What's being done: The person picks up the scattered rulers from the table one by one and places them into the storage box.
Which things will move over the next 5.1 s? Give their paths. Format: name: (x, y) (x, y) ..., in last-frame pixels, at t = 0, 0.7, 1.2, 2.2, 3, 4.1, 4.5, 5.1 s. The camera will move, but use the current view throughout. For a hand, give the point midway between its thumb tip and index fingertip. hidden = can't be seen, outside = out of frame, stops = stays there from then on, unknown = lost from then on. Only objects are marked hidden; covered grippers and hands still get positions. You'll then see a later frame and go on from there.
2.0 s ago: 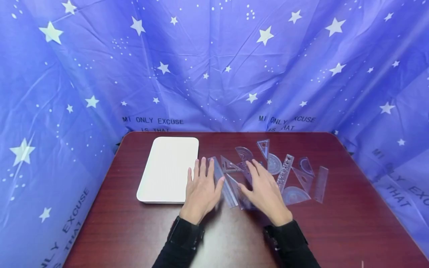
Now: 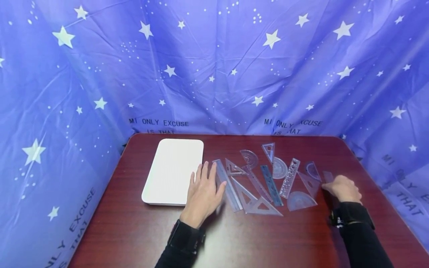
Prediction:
short clear ruler: (330, 186) (312, 175) (266, 176) (243, 184) (218, 170) hidden hidden hidden
left hand: (222, 173) (226, 169) (238, 173) (241, 182) (218, 158) (173, 164) (173, 158) (177, 163)
right hand: (333, 188) (312, 168) (269, 174) (246, 183) (260, 187) (294, 193) (298, 189) (282, 180)

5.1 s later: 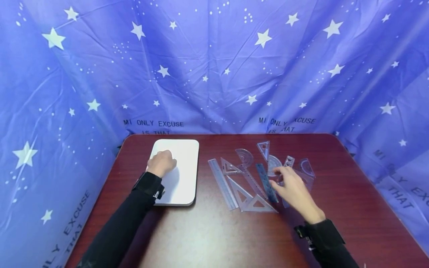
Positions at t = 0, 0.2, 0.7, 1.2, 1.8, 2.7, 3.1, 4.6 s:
narrow clear ruler: (253, 183) (253, 183) (250, 180) (250, 179) (250, 178) (246, 172) (236, 190) (206, 172)
left hand: (173, 163) (180, 161) (200, 166) (208, 174) (213, 177) (222, 179) (227, 179) (207, 165)
right hand: (276, 177) (264, 176) (254, 180) (255, 181) (254, 182) (253, 172) (244, 185) (254, 189)

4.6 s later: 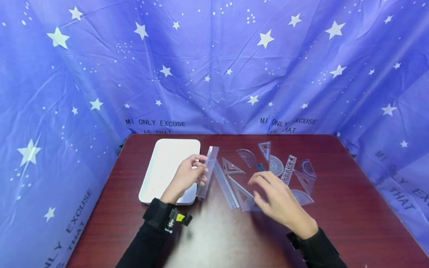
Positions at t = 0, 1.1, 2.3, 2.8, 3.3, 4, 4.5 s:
narrow clear ruler: (208, 172) (173, 172) hidden hidden hidden hidden hidden
teal patterned ruler: (261, 168) (261, 168) (261, 168) (261, 168) (274, 181) (273, 183) (264, 181)
left hand: (208, 165) (178, 165) (186, 159) (200, 155) (205, 167) (212, 173) (220, 175)
right hand: (256, 189) (278, 192) (283, 186) (281, 177) (271, 183) (273, 188) (262, 179)

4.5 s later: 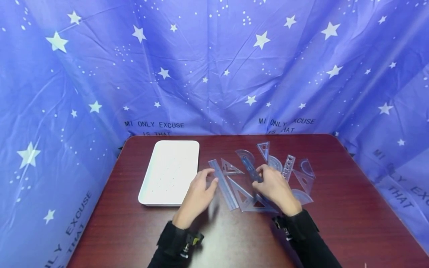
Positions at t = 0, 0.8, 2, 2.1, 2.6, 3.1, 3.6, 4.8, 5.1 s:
teal patterned ruler: (256, 177) (236, 176) (217, 177) (213, 175) (187, 164) (168, 160) (165, 169) hidden hidden
left hand: (219, 175) (236, 180) (217, 171) (213, 168) (187, 158) (168, 160) (164, 168) (177, 158) (186, 161)
right hand: (260, 179) (239, 181) (243, 184) (246, 186) (263, 192) (272, 198) (276, 199) (264, 197) (277, 181)

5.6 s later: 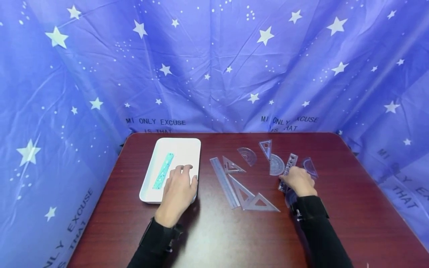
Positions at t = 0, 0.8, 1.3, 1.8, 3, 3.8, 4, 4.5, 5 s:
clear stencil ruler with holes: (288, 172) (288, 169) (278, 160) (239, 168) (213, 169) (178, 164) (176, 165) hidden hidden
left hand: (196, 172) (199, 175) (211, 173) (232, 173) (216, 165) (184, 163) (182, 167) (179, 170) (181, 171)
right hand: (289, 181) (294, 178) (285, 170) (250, 181) (258, 191) (284, 195) (285, 197) (286, 199) (280, 200)

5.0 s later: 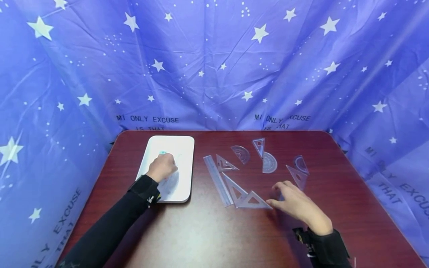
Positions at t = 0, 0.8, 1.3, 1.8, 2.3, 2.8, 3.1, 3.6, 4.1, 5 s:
long clear ruler: (219, 180) (219, 180) (217, 179) (216, 178) (214, 178) (218, 175) (220, 179) (221, 179) (213, 176) (168, 154)
left hand: (174, 170) (196, 163) (200, 175) (204, 180) (206, 180) (209, 173) (216, 176) (221, 177) (212, 168) (167, 156)
right hand: (273, 198) (238, 180) (221, 179) (222, 180) (218, 180) (222, 179) (224, 183) (224, 182) (232, 183) (267, 194)

